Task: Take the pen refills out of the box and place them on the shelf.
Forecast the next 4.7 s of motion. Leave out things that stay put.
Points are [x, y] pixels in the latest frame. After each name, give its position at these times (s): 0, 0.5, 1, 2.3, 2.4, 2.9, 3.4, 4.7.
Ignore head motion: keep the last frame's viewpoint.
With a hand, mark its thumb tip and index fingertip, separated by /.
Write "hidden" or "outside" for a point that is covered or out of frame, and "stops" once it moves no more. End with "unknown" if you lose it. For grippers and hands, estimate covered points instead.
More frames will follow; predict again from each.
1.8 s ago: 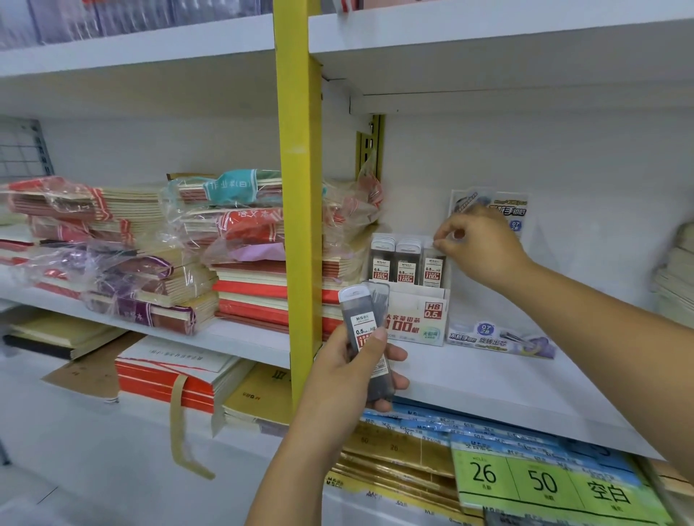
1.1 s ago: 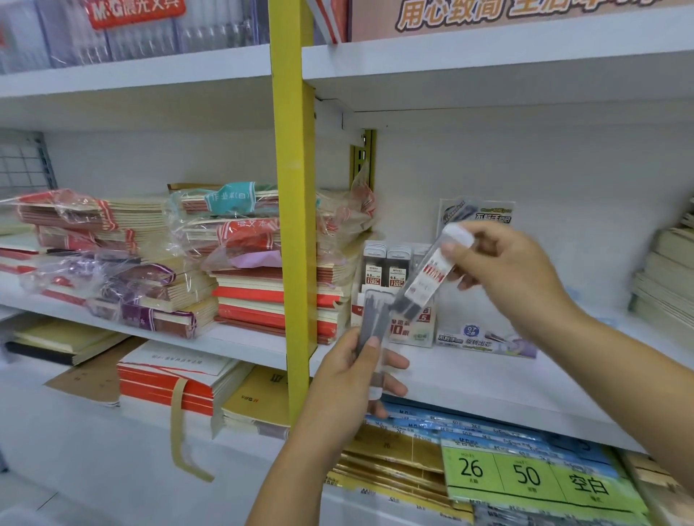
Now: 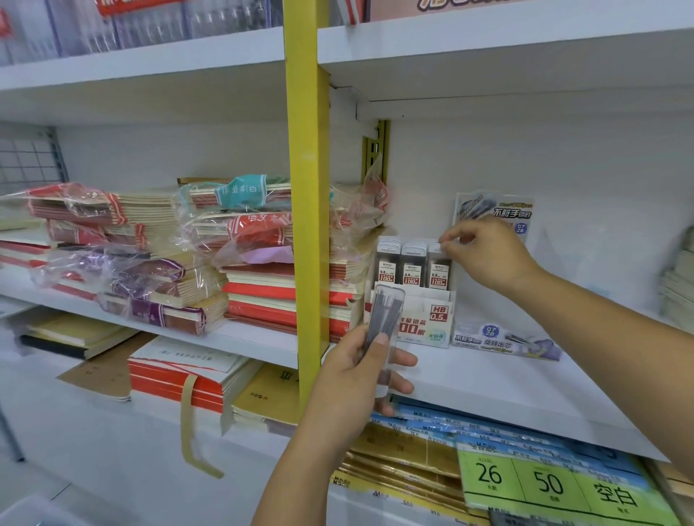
clear lead refill case: [382, 330] [422, 356] [445, 358] [440, 272] stops
left hand: [385, 331]/[399, 321] [434, 363]/[443, 332] [439, 351]/[422, 319] [435, 350]/[428, 301] [438, 384]/[437, 340] outside outside outside
right hand: [445, 241]/[441, 237] [446, 326]/[453, 323] [449, 365]/[444, 335] [478, 245]/[463, 231] [504, 284]/[481, 278] outside outside outside

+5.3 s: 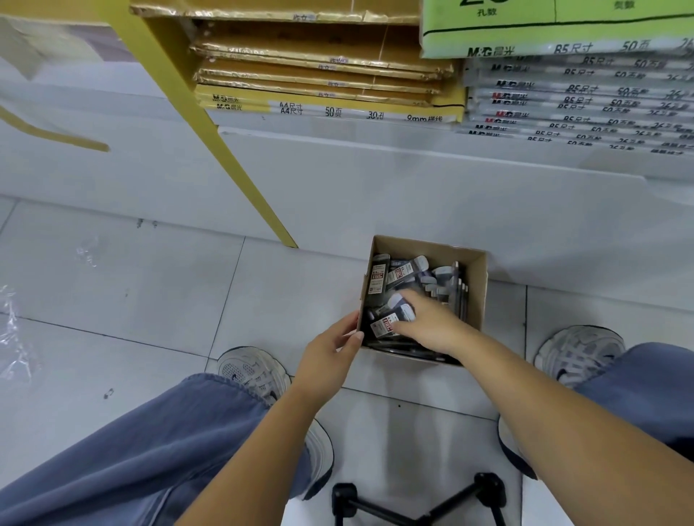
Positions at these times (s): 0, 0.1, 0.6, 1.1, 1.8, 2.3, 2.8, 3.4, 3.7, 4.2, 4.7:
clear lead refill case: [390, 321] [389, 322] [410, 283] [413, 3] hidden hidden hidden hidden hidden hidden hidden
left hand: [357, 331]/[369, 308] [357, 331]/[369, 308] [389, 290]/[388, 269] [361, 70]/[374, 68] unknown
right hand: [389, 323]/[387, 301] [388, 327]/[383, 303] [419, 288]/[419, 260] [522, 79]/outside unknown

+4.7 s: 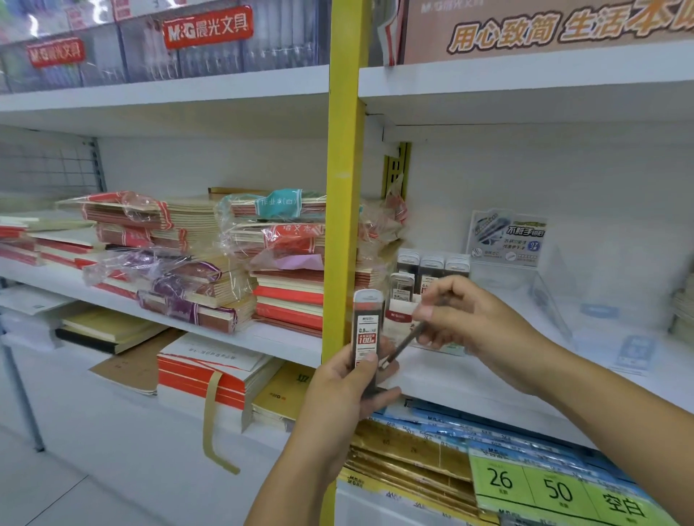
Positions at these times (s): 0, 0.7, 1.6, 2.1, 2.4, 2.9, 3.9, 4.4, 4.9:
clear lead refill case: [410, 337] [418, 373] [405, 278] [403, 281] hidden hidden hidden hidden hidden
clear lead refill case: [368, 337] [356, 326] [348, 325] [362, 327] [399, 311] [408, 275] hidden hidden hidden
left hand: [373, 351]/[388, 336] [364, 337]/[374, 318] [351, 332]/[357, 318] [365, 336]/[372, 322] [397, 335]/[403, 319] [423, 349]/[413, 300] outside outside outside
right hand: [419, 311]/[419, 303] [423, 375]/[393, 305] [406, 256]/[400, 244] [417, 260]/[406, 241] [403, 292]/[397, 266] [410, 266]/[409, 242] outside outside outside

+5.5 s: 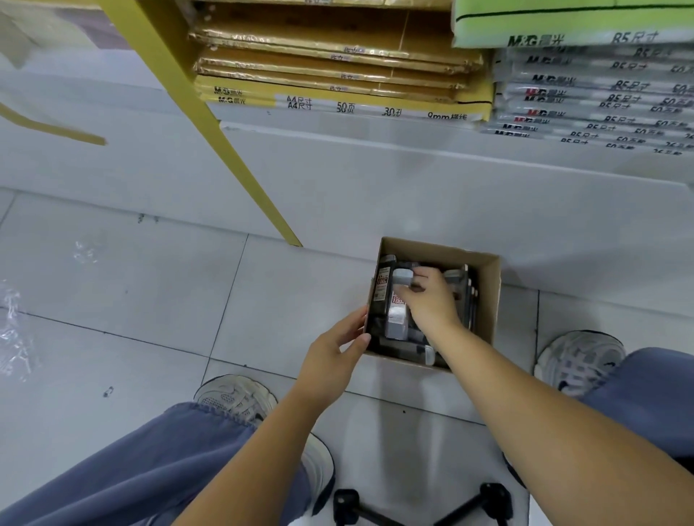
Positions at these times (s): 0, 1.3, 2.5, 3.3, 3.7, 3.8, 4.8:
clear lead refill case: [399, 304] [397, 314] outside hidden hidden hidden hidden
left hand: [364, 334]/[371, 302] [363, 333]/[369, 303] [475, 118]/[451, 67] unknown
right hand: [394, 285]/[406, 266] [374, 291]/[385, 272] unknown

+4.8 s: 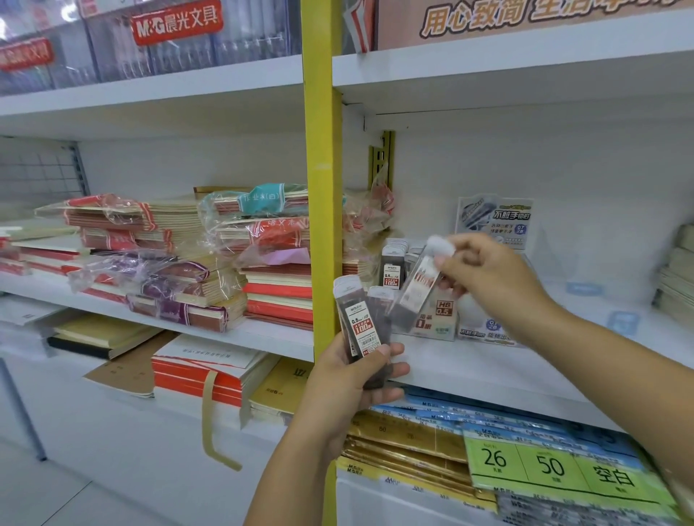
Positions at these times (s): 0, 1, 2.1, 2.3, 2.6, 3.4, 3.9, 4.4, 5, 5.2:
clear lead refill case: [360, 324] [356, 324] [440, 258] [429, 252] [420, 269] hidden hidden hidden hidden hidden
clear lead refill case: hidden [376, 318] [356, 327] [360, 326] [358, 324] [422, 260] [419, 272] stops
clear lead refill case: hidden hidden hidden hidden hidden [368, 326] [364, 323] [415, 298] [445, 277] [443, 276]
left hand: [388, 345]/[381, 324] [379, 342]/[371, 321] [374, 347]/[377, 330] [375, 345]/[377, 330] [373, 344]/[375, 327] [370, 328]/[389, 333] [363, 327]/[378, 327] [410, 309]/[419, 301] [431, 325]/[425, 282] [437, 334]/[426, 284]
right hand: [435, 259]/[433, 249] [427, 251]/[427, 234] [445, 241]/[462, 214] [430, 238]/[435, 216] [415, 251]/[418, 236] [432, 239]/[437, 222] [417, 266]/[420, 244] [422, 271]/[411, 253] [446, 260]/[446, 249] [446, 256]/[446, 245]

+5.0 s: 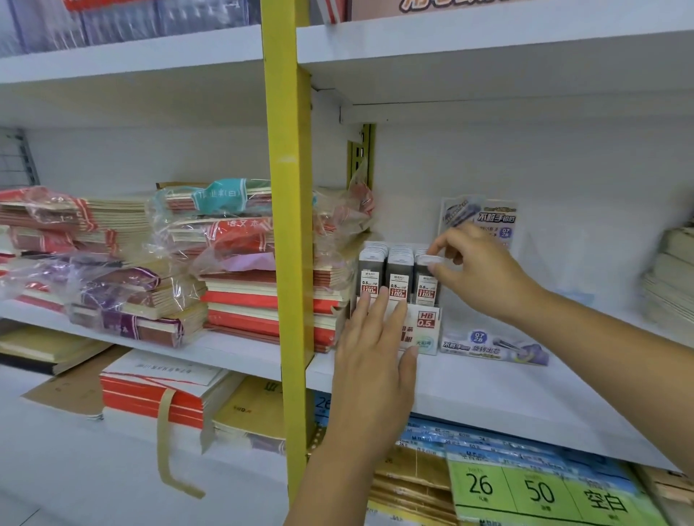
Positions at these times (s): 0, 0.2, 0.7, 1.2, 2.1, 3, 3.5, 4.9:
clear lead refill case: [427, 284] [425, 283] [429, 300] stops
left hand: [412, 339]/[405, 290] [418, 349]/[406, 294] outside outside outside outside outside outside/[463, 508]
right hand: [428, 265]/[428, 254] [429, 262]/[429, 250] outside outside outside outside outside [500, 510]/[501, 488]

